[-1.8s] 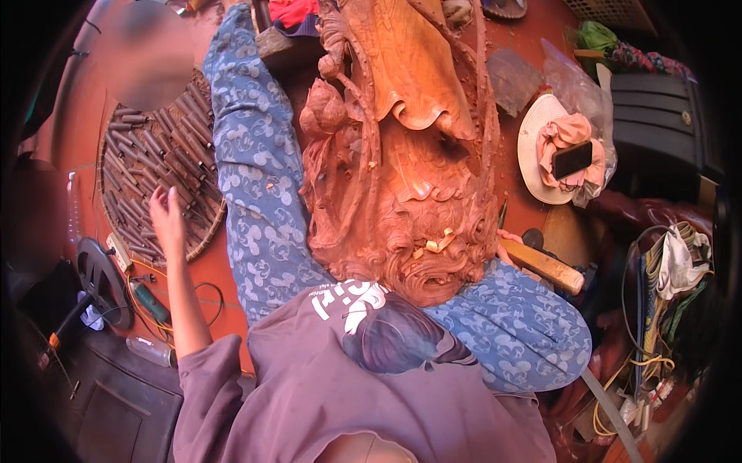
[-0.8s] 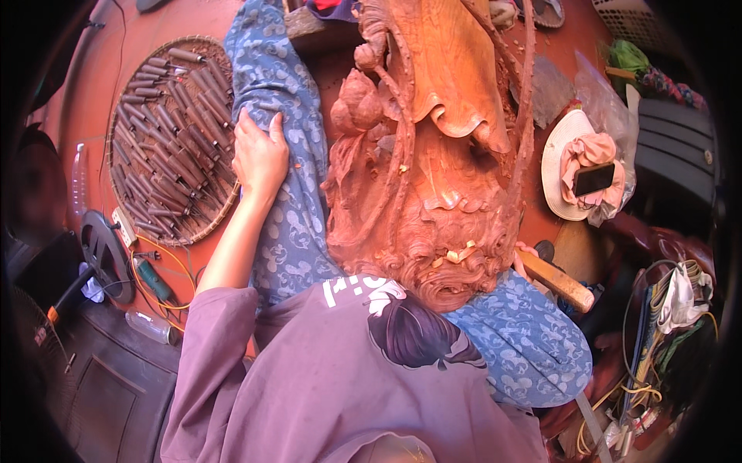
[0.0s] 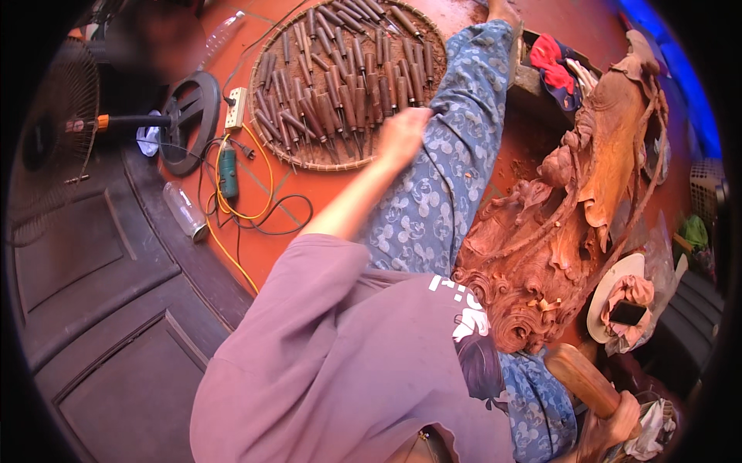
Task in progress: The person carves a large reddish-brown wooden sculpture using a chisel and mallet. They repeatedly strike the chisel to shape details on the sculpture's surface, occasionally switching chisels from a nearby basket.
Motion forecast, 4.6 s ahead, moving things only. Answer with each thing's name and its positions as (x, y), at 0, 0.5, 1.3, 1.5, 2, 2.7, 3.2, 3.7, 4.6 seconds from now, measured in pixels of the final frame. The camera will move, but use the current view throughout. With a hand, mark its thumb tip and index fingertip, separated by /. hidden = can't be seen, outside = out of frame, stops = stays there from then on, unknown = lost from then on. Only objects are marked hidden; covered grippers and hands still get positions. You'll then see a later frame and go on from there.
wooden mallet: (589, 385) (576, 389) (572, 425) (600, 439) (623, 413) (626, 413) (591, 427) (571, 416) (569, 427)
wood-handled carving chisel: hidden (289, 117) (455, 225) (529, 287) (556, 311) (561, 283) (561, 278) (560, 274) (556, 272)
left hand: (431, 115)/(423, 110) (301, 96)/(302, 94) (437, 101)/(439, 97) (551, 403)/(557, 379) (576, 391)/(569, 367) (596, 341)/(575, 332) (592, 336)/(568, 331) (586, 332)/(563, 326) (579, 335)/(565, 329)
right hand: (614, 399)/(628, 392) (596, 405)/(608, 394) (593, 402)/(612, 404) (598, 388)/(621, 393) (606, 369)/(623, 373) (614, 366)/(629, 368) (613, 380)/(619, 382) (602, 380)/(607, 382) (594, 377)/(597, 387)

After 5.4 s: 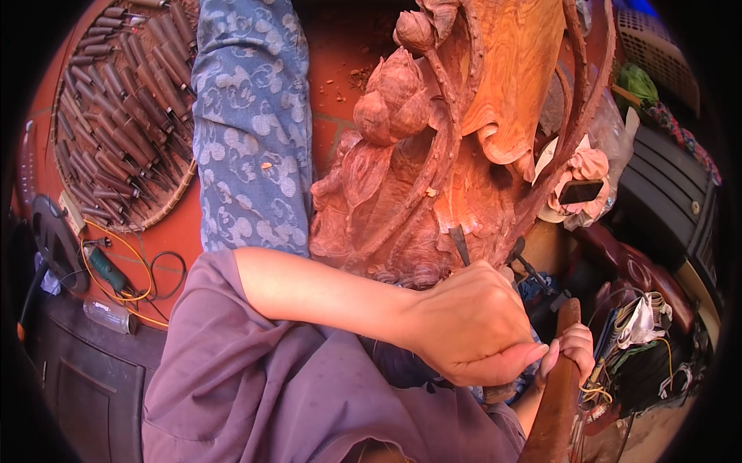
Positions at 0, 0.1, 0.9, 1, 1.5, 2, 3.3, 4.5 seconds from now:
wooden mallet: (559, 394) (541, 390) (534, 388) (528, 381) (526, 370) (525, 368) (540, 396) (548, 385)
wood-handled carving chisel: (467, 262) (466, 262) (463, 250) (460, 250) (458, 246) (456, 239) (459, 256) (460, 275)
left hand: (516, 356)/(495, 350) (513, 355)/(495, 349) (503, 333)/(484, 330) (500, 331)/(481, 328) (500, 328)/(486, 323) (502, 322)/(486, 314) (508, 348)/(488, 342) (497, 369)/(475, 356)
right hand: (553, 336)/(567, 351) (559, 328)/(565, 342) (552, 322)/(559, 338) (552, 325)/(558, 340) (547, 316)/(554, 330) (550, 313)/(555, 327) (553, 329)/(564, 343) (557, 320)/(567, 335)

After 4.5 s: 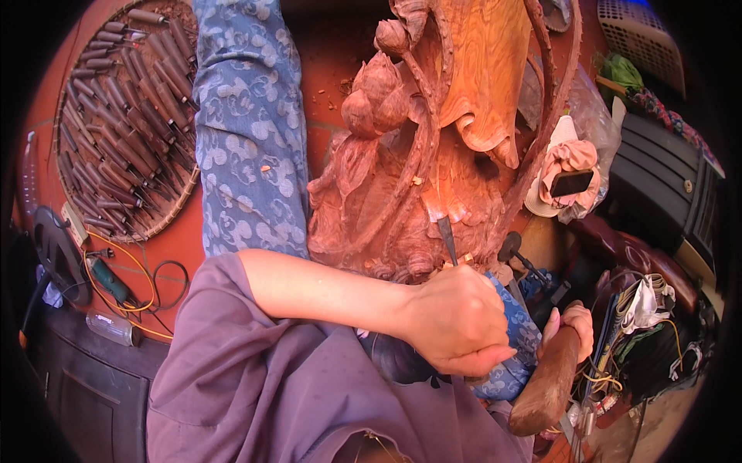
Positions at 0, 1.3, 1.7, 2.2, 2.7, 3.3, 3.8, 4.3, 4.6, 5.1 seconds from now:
wooden mallet: (552, 373) (522, 297) (554, 324) (558, 310) (548, 310) (547, 309) (544, 310) (544, 310) (544, 311) (506, 324)
wood-handled carving chisel: (454, 263) (447, 223) (457, 275) (465, 334) (465, 342) (469, 344) (469, 352) (469, 351) (468, 346) hidden
left hand: (497, 353)/(474, 342) (484, 275)/(451, 270) (450, 372)/(450, 348) (431, 373)/(435, 361) (415, 381)/(417, 378) (413, 384)/(416, 380) (409, 391)/(417, 389) (408, 393)/(415, 388) (408, 388)/(417, 383) unknown
right hand: (555, 308)/(567, 322) (549, 298)/(554, 293) (537, 331)/(540, 319) (519, 323)/(515, 315) (514, 320)/(510, 314) stops

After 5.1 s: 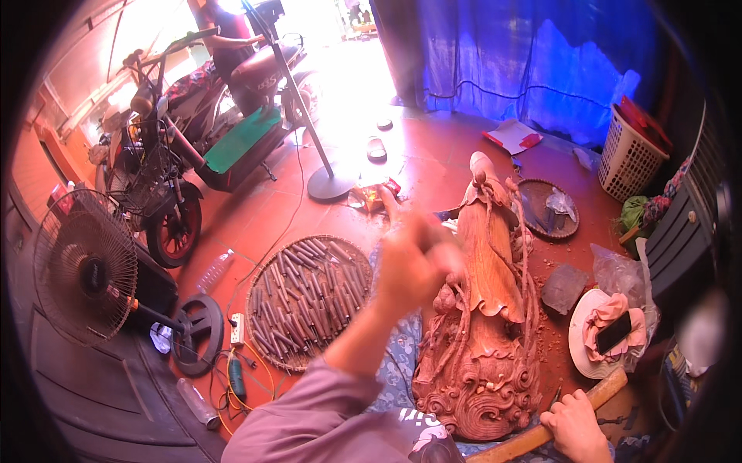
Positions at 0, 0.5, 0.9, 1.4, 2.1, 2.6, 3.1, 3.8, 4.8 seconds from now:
wood-handled carving chisel: (431, 245) (389, 199) (410, 239) (386, 314) (387, 314) (389, 313) (381, 309) (394, 308) (390, 321)
left hand: (481, 244)/(438, 203) (449, 195)/(336, 129) (449, 238)/(419, 188) (389, 319)/(389, 310) (390, 314)/(388, 310) (391, 315)/(390, 309) (378, 315)/(386, 307) (392, 318)/(395, 311) (392, 324)/(394, 317)

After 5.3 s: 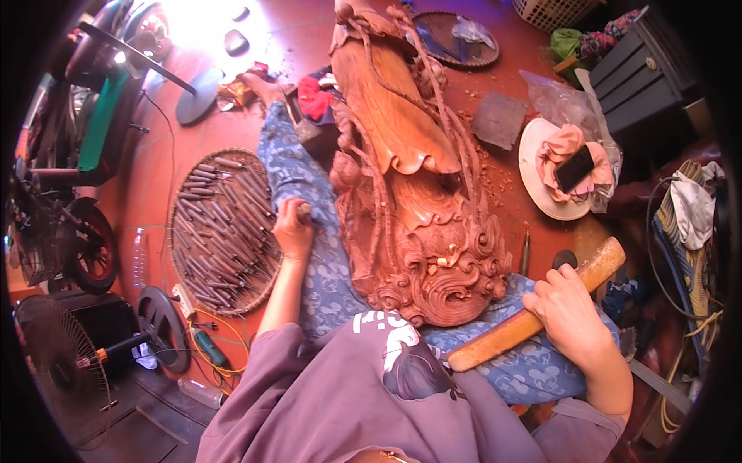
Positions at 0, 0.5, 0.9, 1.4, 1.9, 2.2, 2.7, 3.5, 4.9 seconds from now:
wooden mallet: (533, 315) (531, 314) (529, 317) (534, 314) (535, 299) (536, 291) (548, 278) (561, 335) (550, 309)
wood-handled carving chisel: (303, 212) (301, 214) (298, 212) (317, 239) (446, 285) (442, 268) (425, 242) (419, 238) (417, 234)
left hand: (304, 212)/(303, 204) (302, 213)/(301, 206) (304, 209)/(299, 207) (344, 205)/(335, 213) (493, 347)/(490, 324) (470, 347)/(458, 311) (457, 274)/(445, 283) (455, 270)/(442, 281) (461, 269)/(444, 277)
right hand: (539, 309)/(541, 313) (542, 305)/(540, 307) (539, 306)/(540, 308) (550, 303)/(544, 302) (555, 287)/(546, 282) (556, 279)/(548, 272) (550, 268)/(545, 248) (556, 257)/(561, 258) (560, 266)/(566, 267)

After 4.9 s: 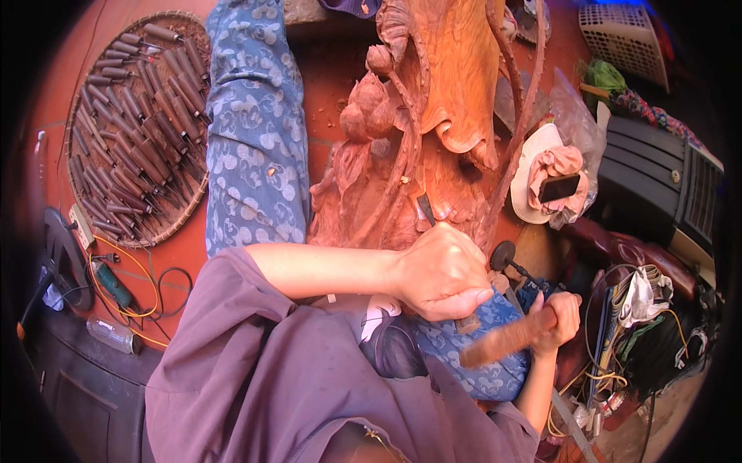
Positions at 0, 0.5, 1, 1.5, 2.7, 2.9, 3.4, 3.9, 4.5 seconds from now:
wooden mallet: (518, 333) (520, 323) (524, 308) (527, 365) (509, 348) (517, 359) (518, 363) (522, 358) (525, 346)
wood-handled carving chisel: (434, 225) (431, 219) (425, 211) (440, 235) (432, 219) (432, 217) (432, 212) (428, 207) (438, 240)
left hand: (483, 301)/(453, 292) (485, 292)/(460, 286) (487, 292)/(465, 286) (484, 311)/(458, 306) (476, 296)/(455, 289) (473, 291)/(455, 287) (475, 286)/(456, 282) (478, 276)/(460, 275) (487, 315)/(458, 309)
right hand: (539, 298)/(548, 307) (538, 291)/(547, 300) (538, 292)/(548, 296) (520, 312)/(551, 313) (529, 297)/(538, 304) (526, 298)/(535, 308) (527, 293)/(537, 301) stops

